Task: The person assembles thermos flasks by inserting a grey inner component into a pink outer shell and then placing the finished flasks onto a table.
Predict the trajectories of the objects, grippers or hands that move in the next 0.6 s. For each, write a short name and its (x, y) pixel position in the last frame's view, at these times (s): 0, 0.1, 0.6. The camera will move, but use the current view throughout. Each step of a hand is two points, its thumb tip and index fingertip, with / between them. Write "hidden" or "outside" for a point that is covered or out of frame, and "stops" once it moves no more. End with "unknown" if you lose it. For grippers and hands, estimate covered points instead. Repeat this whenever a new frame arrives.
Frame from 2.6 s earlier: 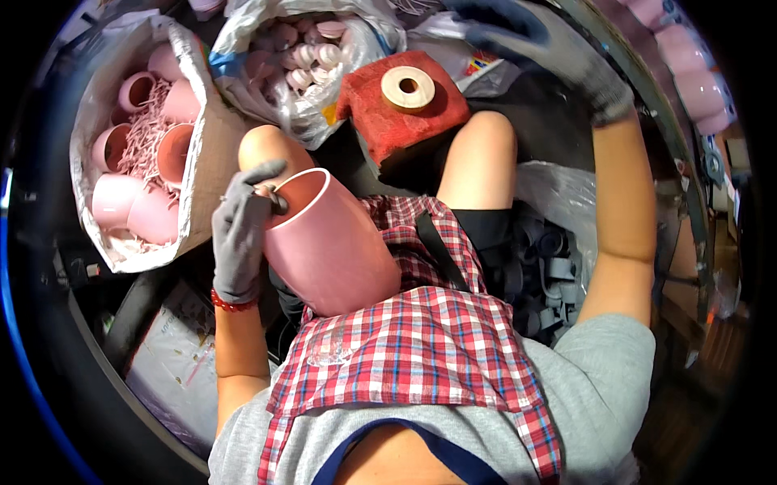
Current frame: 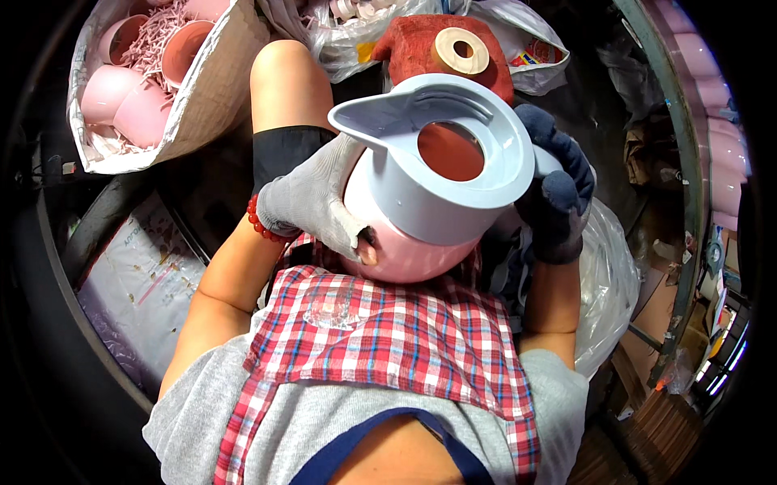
left hand: (366, 276)/(407, 123) (365, 271)/(406, 122) (412, 240)/(433, 91)
right hand: (552, 185)/(520, 121) (546, 184)/(518, 117) (530, 179)/(508, 122)

